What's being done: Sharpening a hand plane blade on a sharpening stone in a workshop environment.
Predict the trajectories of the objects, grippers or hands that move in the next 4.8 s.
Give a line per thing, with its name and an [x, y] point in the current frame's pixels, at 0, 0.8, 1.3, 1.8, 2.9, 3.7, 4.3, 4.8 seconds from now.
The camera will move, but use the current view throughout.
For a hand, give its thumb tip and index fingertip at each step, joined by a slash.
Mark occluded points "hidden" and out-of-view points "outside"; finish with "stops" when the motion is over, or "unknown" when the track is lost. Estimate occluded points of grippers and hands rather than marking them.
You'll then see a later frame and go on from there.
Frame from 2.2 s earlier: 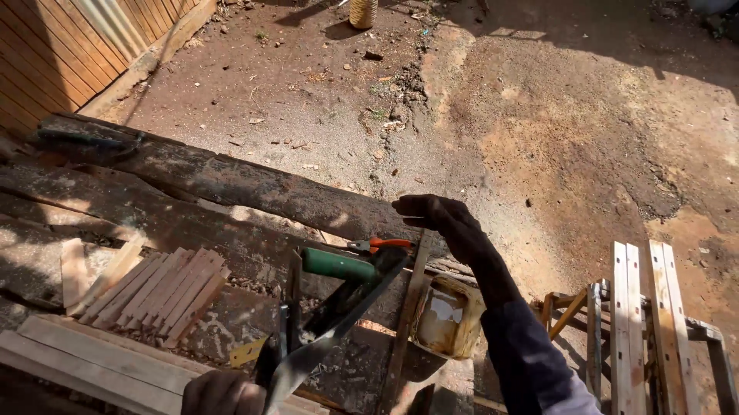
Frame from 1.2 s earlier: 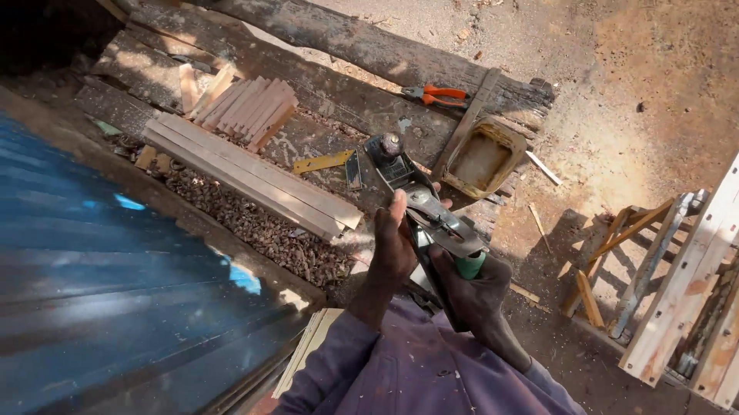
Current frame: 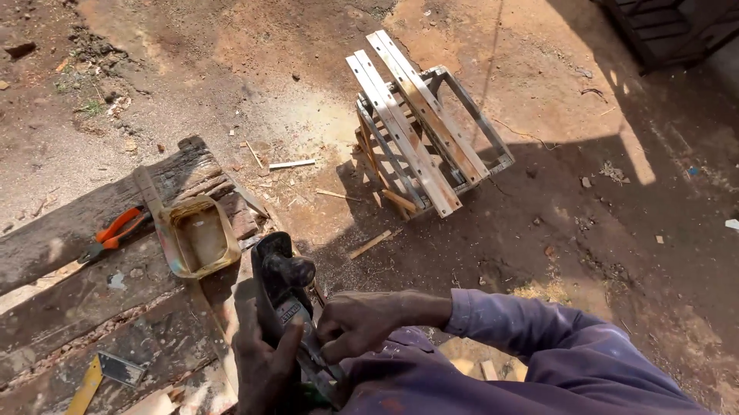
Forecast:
hand plane body with green handle: [289, 311] [253, 335] [228, 339] [226, 338] [267, 319] [270, 321] [247, 332] [249, 323]
metal lever cap: [303, 329] [273, 346] [254, 347] [254, 347] [288, 341] [292, 340] [277, 349] [277, 342]
slotted steel plane blade: [321, 363] [304, 376] [290, 372] [273, 363] [303, 365] [309, 363] [292, 370] [291, 363]
left hand: [296, 321]/[274, 308] [253, 333]/[260, 331] [236, 323]/[247, 335] [227, 327]/[233, 337] [260, 300]/[273, 309] [278, 300]/[270, 301] [244, 311]/[246, 330] [246, 301]/[258, 320]
right hand: [324, 360]/[347, 349] [297, 373]/[309, 342] [271, 367]/[297, 348] [282, 372]/[308, 353] [287, 332]/[275, 327] [285, 338]/[284, 333] [261, 341]/[271, 335] [266, 331]/[267, 329]

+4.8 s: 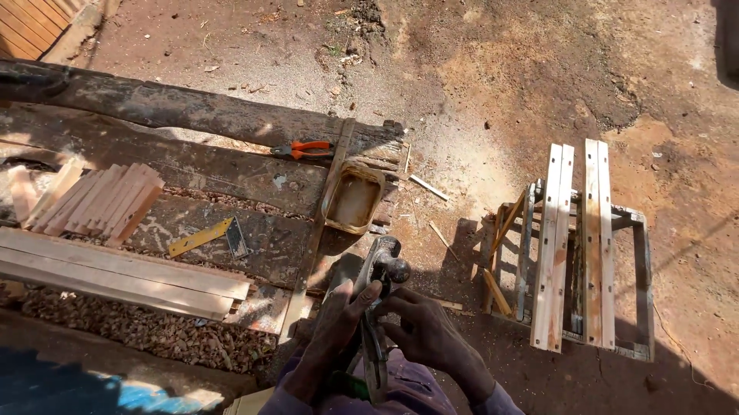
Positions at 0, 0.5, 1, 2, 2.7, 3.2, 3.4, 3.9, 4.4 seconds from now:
hand plane body with green handle: [369, 302] [373, 302] [365, 302] [360, 302] [360, 302] [365, 298] [368, 299] [341, 283] [318, 279]
metal lever cap: [378, 337] [380, 338] [371, 330] [366, 326] [368, 332] [372, 325] [375, 319] [361, 307] [371, 287]
slotted steel plane blade: [375, 363] [376, 367] [368, 363] [364, 364] [365, 364] [368, 359] [374, 358] [361, 321] [365, 291]
left hand: [382, 285]/[370, 304] [388, 286]/[377, 293] [375, 287]/[364, 288] [376, 288]/[364, 300] [379, 297]/[362, 304] [378, 309]/[358, 310] [384, 309]/[376, 308] [355, 285]/[359, 288] [308, 240]/[311, 254]
right hand: [379, 321]/[381, 321] [382, 322]/[384, 323] [370, 329]/[375, 321] [369, 323]/[369, 322] [375, 319]/[379, 314] [411, 320]/[390, 313] [384, 321]/[384, 333] [368, 329]/[382, 341] [366, 315]/[372, 326]

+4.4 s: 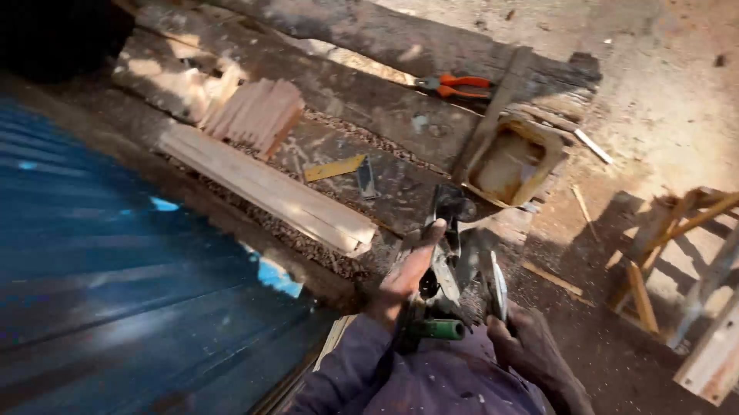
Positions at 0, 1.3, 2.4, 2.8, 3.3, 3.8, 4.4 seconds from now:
hand plane body with green handle: [436, 259] [318, 116] [308, 130] stops
metal lever cap: [499, 288] [422, 233] [366, 249] [364, 247] [360, 237] [405, 269] [437, 252]
slotted steel plane blade: [491, 290] [415, 231] [360, 256] [359, 259] [355, 247] [395, 285] [382, 278]
metal chip breaker plate: hidden hidden [350, 243] [351, 244] [347, 233] [390, 262] [377, 261]
left hand: [437, 222]/[432, 228] [328, 119]/[314, 107] [344, 239]/[353, 241] [353, 232]/[359, 230] [355, 215]/[362, 226] [381, 252]/[386, 259] [364, 244]/[396, 254]
right hand: [488, 319]/[493, 332] [417, 257]/[424, 274] [397, 231]/[409, 249] [396, 205]/[392, 199] [390, 199]/[389, 180] [384, 242]/[404, 258] [450, 250]/[444, 252]

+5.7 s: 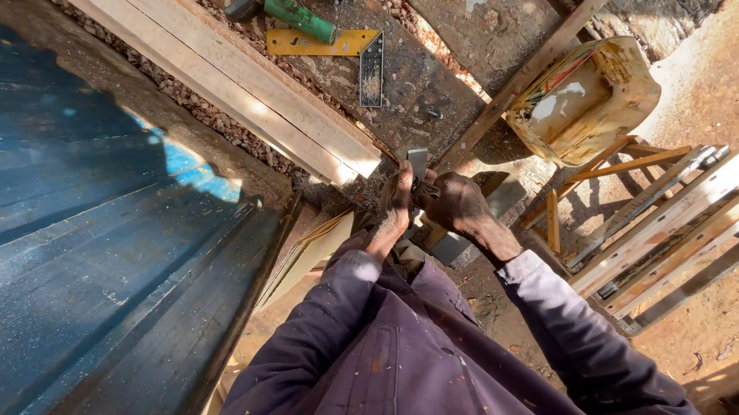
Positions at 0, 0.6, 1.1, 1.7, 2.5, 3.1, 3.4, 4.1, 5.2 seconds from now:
metal lever cap: [430, 188] [422, 187] [408, 91] [395, 69] stops
slotted steel plane blade: [416, 184] [412, 192] [383, 209] [387, 219] [461, 300] [514, 305] [493, 278] [515, 253] [509, 372]
metal chip breaker plate: [417, 171] [416, 168] [387, 190] [388, 199] [451, 268] [429, 271] [391, 170] [396, 119] [391, 127]
left hand: [419, 161]/[422, 162] [406, 157]/[407, 158] [371, 174]/[412, 188] [379, 184]/[416, 193] [449, 259]/[491, 267] [444, 267]/[462, 270] [405, 184]/[403, 170] [404, 130]/[399, 129] [505, 370]/[491, 362]
right hand: [414, 200]/[432, 206] [478, 160]/[490, 149] [413, 113]/[407, 91] [430, 162]/[436, 160] [450, 335]/[476, 341] [490, 346]/[507, 329] [473, 319]/[486, 306] [491, 284]/[503, 271] [492, 379]/[515, 381]

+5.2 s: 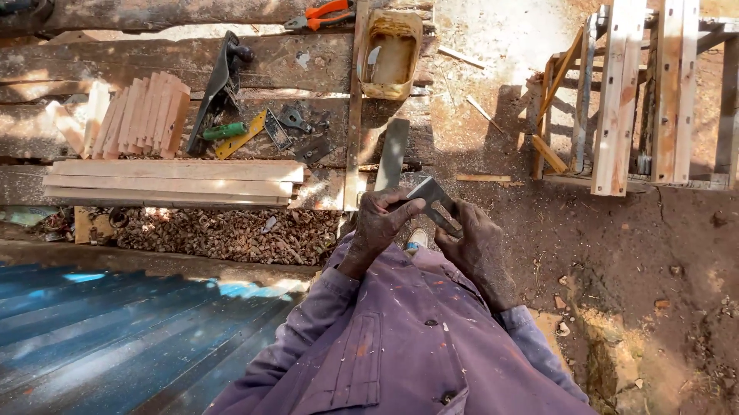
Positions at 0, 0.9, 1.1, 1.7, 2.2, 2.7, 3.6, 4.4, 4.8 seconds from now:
slotted steel plane blade: [436, 205] [405, 189] [404, 178] [407, 166] [441, 174] [434, 181] [460, 193] [401, 195] [392, 195]
grey rectangular sharpening stone: [393, 156] [393, 156] [393, 156] [393, 156] [393, 156] [391, 145] [403, 145] [395, 148] [395, 148]
left hand: [422, 200]/[414, 204] [402, 196]/[395, 191] [403, 187]/[395, 181] [405, 176]/[399, 165] [366, 99]/[362, 102] [409, 144]/[381, 153] [420, 147]/[393, 154] [388, 207]/[398, 191] [389, 206]/[393, 193]
right hand: [442, 226]/[451, 210] [406, 200]/[414, 178] [403, 188]/[408, 166] [399, 180]/[407, 158] [435, 194]/[424, 182] [426, 190]/[424, 193] [448, 201]/[452, 203] [395, 209]/[412, 180] [389, 208]/[404, 183]

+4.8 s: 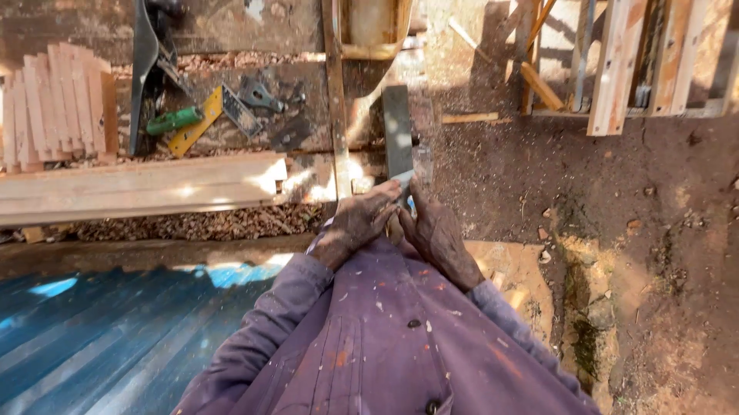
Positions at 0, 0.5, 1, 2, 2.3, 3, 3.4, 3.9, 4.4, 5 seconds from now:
slotted steel plane blade: [403, 190] [396, 129] [404, 140] [401, 165] [399, 150] [403, 185] [446, 90] [461, 191] [461, 178] [422, 189]
yellowish plastic water container: [372, 23] [372, 23] [372, 23] [372, 23] [372, 23] [372, 23] [372, 23] outside [337, 86] [361, 186]
left hand: [399, 201]/[403, 186] [360, 160]/[395, 126] [386, 180]/[402, 146] [401, 205]/[411, 160] [402, 189]/[411, 140] [399, 220]/[409, 170] [349, 30]/[341, 60] [338, 10]/[334, 23] [293, 107]/[286, 122] [313, 183]/[308, 194]
right hand: [402, 208]/[415, 175] [392, 146]/[403, 121] [397, 156]/[408, 133] [396, 180]/[406, 157] [389, 161]/[398, 138] [399, 199]/[409, 168] [432, 108]/[457, 66] [444, 192]/[466, 164] [448, 191]/[462, 161] [419, 205]/[425, 174]

